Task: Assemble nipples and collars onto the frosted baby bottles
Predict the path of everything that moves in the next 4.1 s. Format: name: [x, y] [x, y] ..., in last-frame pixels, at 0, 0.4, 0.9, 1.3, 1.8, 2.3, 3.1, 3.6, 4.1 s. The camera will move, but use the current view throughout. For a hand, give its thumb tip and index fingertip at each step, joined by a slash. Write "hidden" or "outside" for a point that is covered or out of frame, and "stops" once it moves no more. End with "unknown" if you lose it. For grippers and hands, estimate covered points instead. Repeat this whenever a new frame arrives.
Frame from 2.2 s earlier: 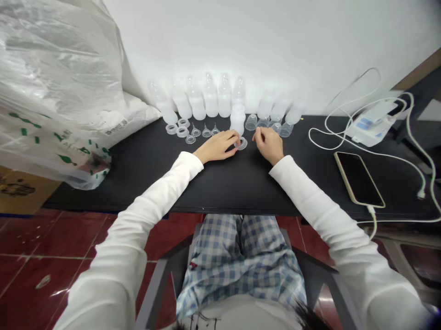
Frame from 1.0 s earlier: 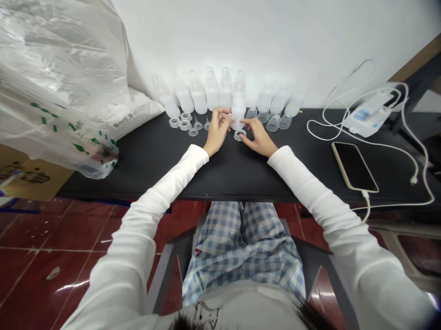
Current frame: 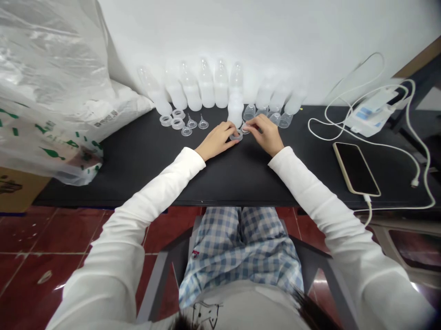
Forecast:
translucent screw collar ring: [236, 136] [232, 127] [237, 131] [239, 128] [238, 131] [239, 129] [241, 127] [239, 128] [237, 127]
clear silicone nipple: [245, 129] [243, 131] [239, 132] [240, 133] [237, 136] [239, 134] [242, 132] [239, 132] [238, 127]
left hand: [239, 143]/[238, 138] [227, 119]/[229, 125] [237, 121]/[237, 126] [243, 130]/[237, 127] [242, 129]/[235, 128] [242, 128]/[237, 126] [242, 131]/[238, 125] [242, 131]/[234, 126] [239, 128]/[232, 123]
right hand: [245, 127]/[246, 128] [246, 126]/[242, 124] [239, 128]/[242, 119] [239, 129]/[242, 127] [238, 130]/[243, 132] [240, 128]/[242, 129] [243, 126]/[242, 124] [239, 130]/[241, 126] [236, 133]/[240, 124]

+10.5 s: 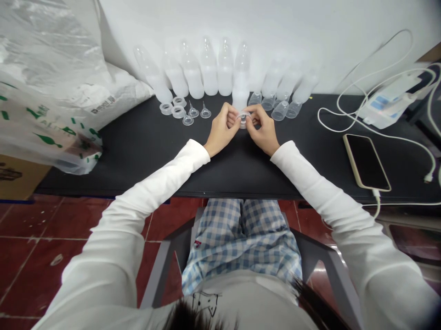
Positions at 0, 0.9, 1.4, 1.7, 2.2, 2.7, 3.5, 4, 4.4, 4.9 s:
translucent screw collar ring: [243, 115] [244, 117] [245, 119] [244, 119] [243, 116] [240, 117] [240, 119] [242, 119] [244, 117] [275, 98]
clear silicone nipple: [243, 121] [243, 122] [243, 125] [243, 124] [243, 122] [245, 114] [245, 115] [247, 116] [248, 114] [280, 99]
left hand: [244, 117]/[238, 115] [243, 117]/[240, 114] [247, 119]/[239, 118] [246, 120]/[240, 119] [244, 117]/[236, 115] [240, 113]/[239, 113] [240, 105]/[245, 115] [245, 107]/[246, 115] [244, 104]/[245, 115] [249, 112]/[233, 93]
right hand: [244, 117]/[241, 113] [242, 120]/[242, 115] [242, 119]/[241, 118] [242, 119]/[242, 118] [249, 115]/[248, 108] [246, 115]/[246, 112] [245, 116]/[247, 114] [245, 116]/[241, 111] [250, 111]/[245, 108] [268, 90]/[265, 87]

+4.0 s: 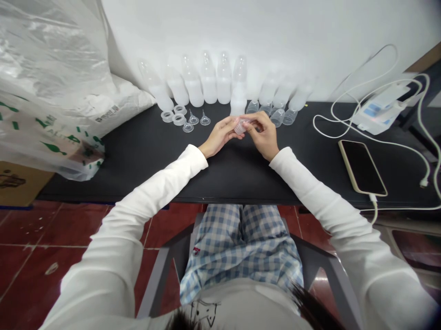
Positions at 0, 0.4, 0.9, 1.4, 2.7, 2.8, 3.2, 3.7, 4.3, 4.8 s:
translucent screw collar ring: [240, 126] [242, 125] [271, 107] [263, 106] [257, 114] [257, 114] [260, 122] [254, 115] [256, 120] [258, 119]
clear silicone nipple: [245, 124] [246, 122] [275, 108] [269, 104] [265, 113] [265, 114] [263, 114] [261, 115] [263, 121] [261, 113]
frosted baby bottle: [238, 104] [238, 104] [238, 108] [244, 115] [243, 117] [243, 117] [246, 122] [241, 118] [242, 120] [245, 117]
left hand: [242, 116]/[244, 123] [242, 113]/[243, 123] [247, 119]/[232, 101] [241, 127]/[240, 110] [246, 126]/[242, 108] [246, 125]/[241, 108] [244, 129]/[246, 111] [241, 125]/[241, 107] [241, 127]/[244, 109] [240, 119]/[250, 105]
right hand: [243, 124]/[239, 118] [247, 119]/[243, 116] [264, 100]/[261, 96] [269, 103]/[265, 97] [260, 112]/[262, 104] [255, 120]/[265, 91] [263, 109]/[257, 121] [251, 127]/[254, 106] [250, 125]/[254, 118] [258, 108]/[259, 130]

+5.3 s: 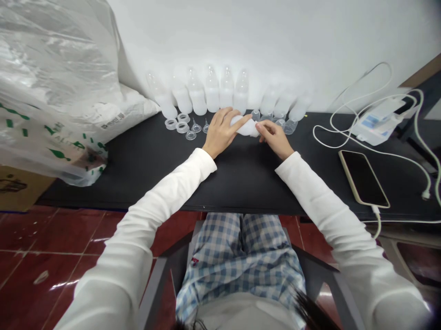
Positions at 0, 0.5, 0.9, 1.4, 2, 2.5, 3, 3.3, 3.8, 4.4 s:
translucent screw collar ring: [256, 129] [253, 113] [245, 112] [245, 118] [247, 124] [251, 126] [256, 131] [253, 130] [259, 135] [257, 130]
clear silicone nipple: [262, 116] [261, 109] [252, 107] [252, 118] [254, 121] [257, 121] hidden hidden hidden hidden
frosted baby bottle: [243, 126] [241, 121] [236, 119] [234, 120] [238, 131] [240, 134] [245, 134] [241, 134] [248, 135] [244, 134]
clear dome bottle cap: [256, 115] [256, 115] [252, 123] [259, 116] [253, 119] [256, 121] [260, 129] [257, 128] [263, 135] [261, 128]
left hand: [240, 130]/[250, 115] [242, 127]/[236, 111] [239, 125]/[231, 112] [237, 123]/[233, 111] [242, 137]/[240, 118] [247, 142]/[245, 124] [247, 136]/[249, 121] [245, 142]/[246, 123] [244, 139]/[251, 123] [247, 141]/[246, 122]
right hand: [257, 125]/[256, 130] [274, 110]/[260, 111] [249, 123]/[252, 116] [266, 114]/[262, 105] [261, 116]/[255, 109] [259, 117]/[252, 118] [261, 111]/[260, 122] [254, 120]/[253, 122] [262, 115]/[257, 133] [258, 113]/[258, 124]

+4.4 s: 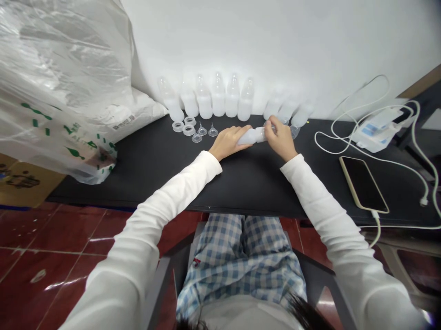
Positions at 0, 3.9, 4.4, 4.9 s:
translucent screw collar ring: [260, 135] [265, 95] stops
frosted baby bottle: [247, 138] [260, 109] stops
clear dome bottle cap: [265, 133] [267, 86] stops

